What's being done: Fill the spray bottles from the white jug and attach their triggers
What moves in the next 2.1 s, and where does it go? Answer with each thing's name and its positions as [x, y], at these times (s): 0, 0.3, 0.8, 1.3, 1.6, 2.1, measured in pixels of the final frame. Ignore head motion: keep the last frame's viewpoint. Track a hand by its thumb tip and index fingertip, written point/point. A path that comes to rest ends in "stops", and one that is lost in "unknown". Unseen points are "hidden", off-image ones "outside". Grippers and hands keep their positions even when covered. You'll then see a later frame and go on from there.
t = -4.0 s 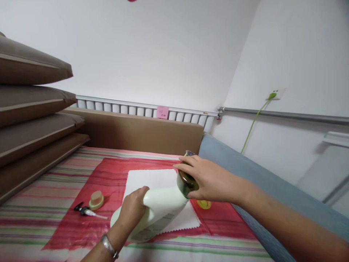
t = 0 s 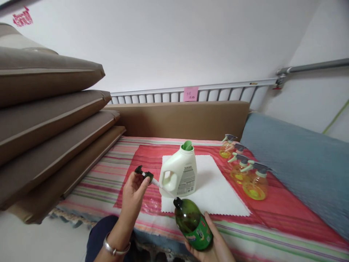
dark green bottle: [193, 224] [190, 222] [187, 217] [186, 220] [188, 220] [188, 222]
black pump head with white tube: [147, 175] [157, 181] [167, 190] [170, 192] [173, 193] [173, 194]
left hand: [149, 177]/[146, 174] [159, 185]/[157, 180] [168, 195]/[166, 187] [175, 200]/[171, 190] [177, 204]/[171, 179] [178, 204]/[169, 175]
right hand: [200, 211]/[190, 217] [198, 209]/[188, 214] [196, 206]/[185, 208] [197, 207]/[185, 211] stops

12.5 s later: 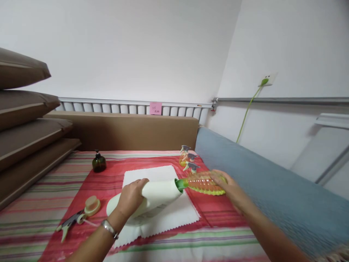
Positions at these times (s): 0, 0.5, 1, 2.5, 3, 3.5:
white detergent jug: [150, 199] [151, 199] [150, 201] [140, 187] stops
translucent jug cap: [92, 205] [92, 205] [92, 205] [92, 205] [93, 207] [97, 217]
yellow spray bottle: [205, 183] [202, 178] [179, 175] hidden hidden [147, 241]
left hand: [136, 193]/[147, 182] [138, 194]/[150, 184] [136, 195]/[148, 184] [128, 193]/[124, 183] [94, 205]/[95, 197] [89, 216]/[93, 205]
right hand: [212, 174]/[212, 171] [203, 171]/[206, 162] [182, 185]/[168, 167] unknown

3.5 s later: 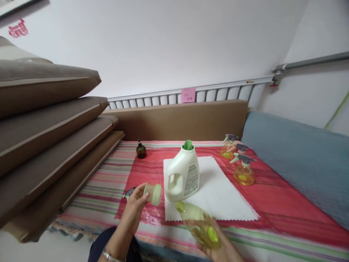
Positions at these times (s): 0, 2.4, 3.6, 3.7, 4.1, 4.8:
translucent jug cap: [153, 194] [156, 183] stops
yellow spray bottle: [199, 224] [204, 242] [187, 222] [185, 221] [188, 223] [187, 234]
grey and pale green spray trigger: [129, 193] [129, 188] [153, 193] [152, 192] [153, 195] [156, 194]
left hand: [147, 192]/[147, 184] [134, 188]/[132, 190] [160, 200]/[157, 188] [158, 200]/[157, 187] [161, 201]/[158, 191] [163, 205]/[162, 192]
right hand: [215, 217]/[202, 213] [217, 236]/[209, 231] [198, 220]/[192, 206] [201, 227]/[195, 206] [203, 230]/[199, 211] [205, 226]/[183, 237]

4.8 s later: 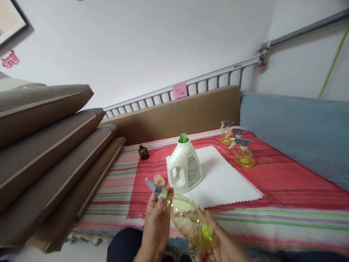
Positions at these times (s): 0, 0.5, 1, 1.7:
yellow spray bottle: [191, 221] [188, 219] [186, 213] [183, 218]
right hand: [206, 210]/[188, 224] [202, 209]/[180, 220] [206, 221]/[191, 205] [199, 219]/[186, 212]

